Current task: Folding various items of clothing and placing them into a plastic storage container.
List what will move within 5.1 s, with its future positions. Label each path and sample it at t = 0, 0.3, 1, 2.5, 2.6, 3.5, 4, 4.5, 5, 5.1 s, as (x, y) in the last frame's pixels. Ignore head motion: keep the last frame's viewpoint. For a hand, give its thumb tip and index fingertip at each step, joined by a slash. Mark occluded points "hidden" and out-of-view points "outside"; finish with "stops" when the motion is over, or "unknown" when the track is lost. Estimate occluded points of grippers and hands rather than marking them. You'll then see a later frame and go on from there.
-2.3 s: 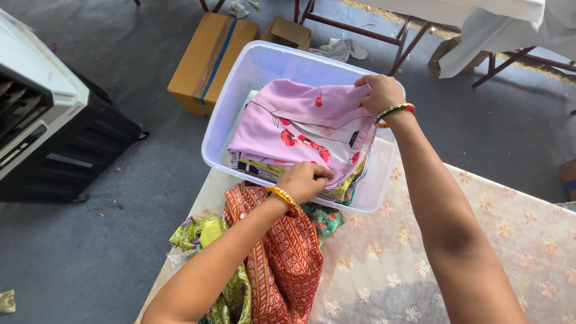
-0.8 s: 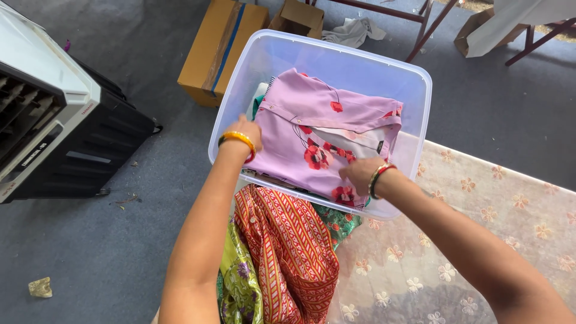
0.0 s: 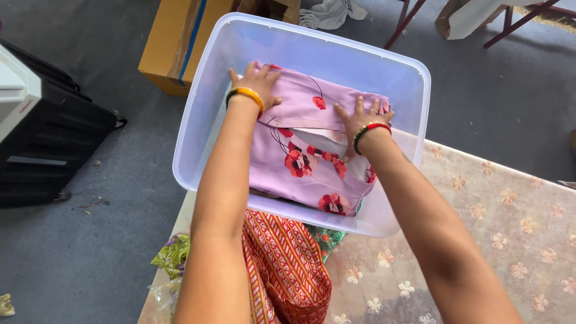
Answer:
lilac shirt with red flowers: (311, 142) (305, 138) (310, 135) (297, 135) stops
left hand: (281, 99)/(279, 72) (267, 90)/(256, 63) (272, 123)/(269, 111) outside outside outside (359, 305)/(360, 281) (344, 284)/(343, 262) (373, 268)/(370, 238) (379, 269)/(373, 234)
right hand: (346, 165)/(335, 104) (346, 161)/(334, 96) (353, 158)/(347, 128) outside outside outside outside outside/(453, 308) outside outside

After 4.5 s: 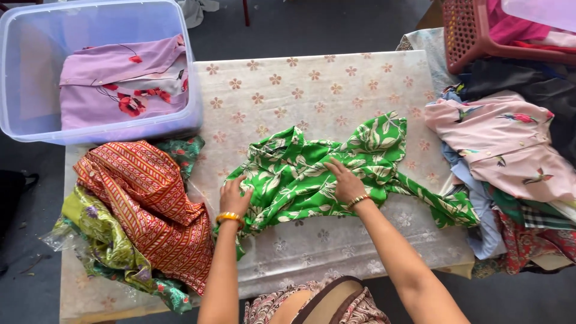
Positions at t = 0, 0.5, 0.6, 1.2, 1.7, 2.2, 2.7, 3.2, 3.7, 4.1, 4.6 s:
green leaf-print shirt: (315, 178) (321, 184) (321, 192) (319, 197) (367, 165) (416, 117) (318, 130) (312, 131) (315, 128) (317, 127) (310, 165)
left hand: (251, 192)/(243, 177) (271, 173)/(255, 151) (275, 171)/(256, 148) (253, 209)/(246, 205) (305, 107)/(310, 105) (323, 38)/(332, 37) (238, 92)/(244, 80) (254, 199)/(257, 182) (245, 177)/(233, 166) (233, 176)/(228, 167) (231, 219)/(227, 210)
right hand: (340, 186)/(326, 164) (360, 227)/(358, 216) (361, 245)/(359, 231) (337, 167)/(340, 144) (468, 142)/(472, 147) (417, 198)/(425, 195) (265, 215)/(258, 203) (367, 201)/(366, 178) (370, 151)/(377, 136) (385, 169)/(385, 163) (397, 203)/(397, 198)

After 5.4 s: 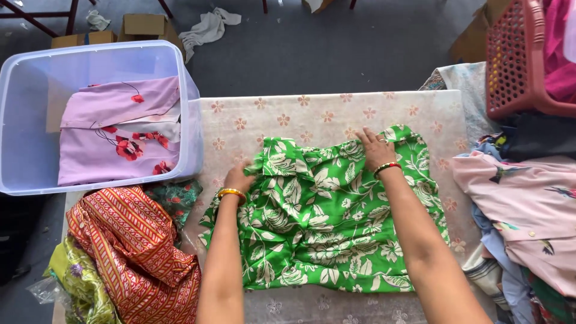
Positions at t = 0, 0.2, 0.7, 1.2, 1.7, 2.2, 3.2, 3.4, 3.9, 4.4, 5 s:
green leaf-print shirt: (333, 216) (326, 224) (322, 242) (317, 243) (313, 240) (320, 238) (327, 199) (320, 199) (321, 201) (331, 204) (325, 206)
left hand: (253, 178)/(246, 163) (250, 208)/(252, 200) (245, 233)/(239, 223) (239, 234)/(238, 225) (229, 227)/(228, 218) (218, 197)/(220, 191) (265, 229)/(256, 211) (255, 243)/(240, 223) (237, 263)/(233, 253) (232, 269)/(223, 257) (234, 268)/(235, 256)
right hand: (371, 155)/(358, 134) (373, 168)/(370, 166) (320, 192)/(325, 183) (349, 159)/(350, 158) (396, 225)/(395, 209) (404, 217)/(408, 205) (404, 263)/(407, 244) (411, 291)/(415, 266) (428, 265)/(429, 254) (441, 251)/(445, 248) (414, 244)/(421, 231)

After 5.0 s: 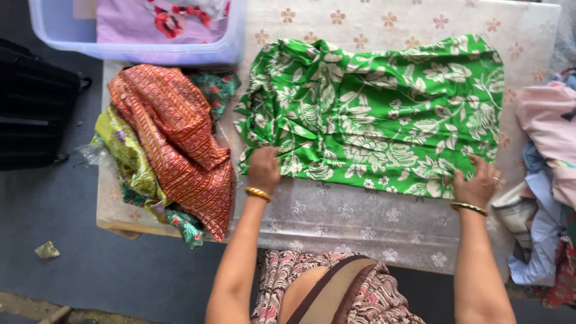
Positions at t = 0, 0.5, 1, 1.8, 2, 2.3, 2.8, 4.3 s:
green leaf-print shirt: (373, 117) (363, 123) (334, 114) (346, 120) (347, 122) (350, 118) (353, 117) (364, 113)
left hand: (276, 159)/(279, 148) (272, 151)/(277, 136) (287, 155)/(282, 133) (297, 157)/(291, 140) (296, 159)/(289, 143) (291, 162)/(285, 143) (271, 160)/(271, 148) (309, 161)/(305, 139)
right hand: (454, 173)/(465, 160) (338, 144)/(334, 131) (308, 52)/(313, 46) (426, 149)/(438, 144) (418, 140)/(430, 128) (406, 134)/(406, 123) (437, 173)/(433, 169) (416, 171)/(429, 155)

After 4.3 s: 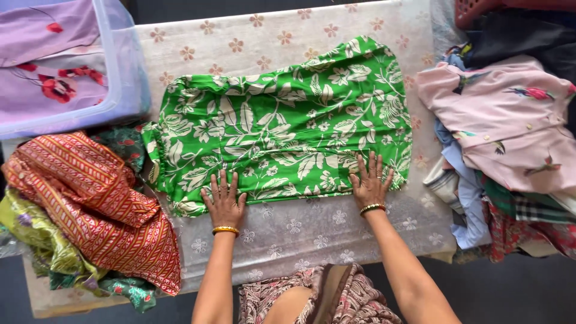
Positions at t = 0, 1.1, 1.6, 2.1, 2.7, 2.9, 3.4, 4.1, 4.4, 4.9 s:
lilac shirt with red flowers: (47, 65) (47, 65) (47, 65) (47, 65) (47, 65) (47, 65) (47, 65) (18, 90) (8, 174) (24, 165)
green leaf-print shirt: (284, 133) (289, 144) (285, 139) (300, 130) (299, 113) stops
clear plastic storage container: (61, 65) (61, 65) (61, 65) (61, 65) (61, 65) (61, 65) (61, 65) (63, 66) (37, 164) (32, 168)
orange and red patterned garment: (95, 207) (95, 207) (95, 207) (95, 207) (95, 207) (116, 197) (110, 192) (128, 192) (159, 203) (147, 219)
left hand: (245, 192)/(234, 172) (211, 84)/(209, 75) (213, 107)/(205, 93) (245, 170)/(236, 145) (203, 191)/(182, 177) (193, 198)/(169, 184) (155, 221)/(140, 202) (170, 221)/(149, 201) (169, 217)/(156, 202) (168, 212)/(154, 199)
right hand: (351, 174)/(359, 155) (351, 57)/(345, 46) (361, 80)/(359, 72) (342, 144)/(348, 122) (304, 191)/(296, 167) (294, 186)/(284, 164) (149, 148)/(107, 131) (46, 107)/(48, 91) (73, 149)/(71, 149) (130, 119)/(88, 112)

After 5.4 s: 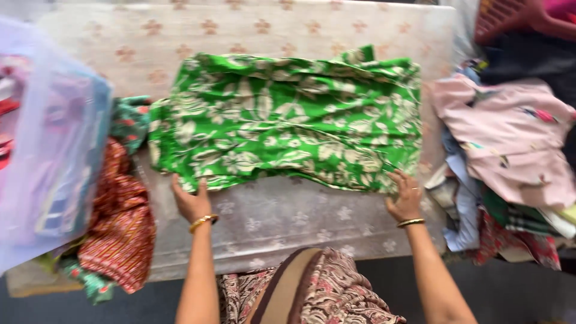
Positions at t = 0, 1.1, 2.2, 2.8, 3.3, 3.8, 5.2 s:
green leaf-print shirt: (292, 121) (306, 132) (310, 128) (295, 127) (296, 125) (304, 125) (327, 121)
left hand: (205, 180)/(174, 174) (211, 193)/(195, 177) (224, 192)/(225, 182) (216, 188)/(215, 179) (212, 188)/(213, 177) (211, 186)/(212, 179) (200, 203)/(201, 196)
right hand: (388, 197)/(388, 172) (414, 198)/(409, 189) (419, 157)/(427, 161) (385, 183)/(403, 171) (397, 158)/(402, 154) (421, 158)/(425, 155) (429, 196)/(426, 190)

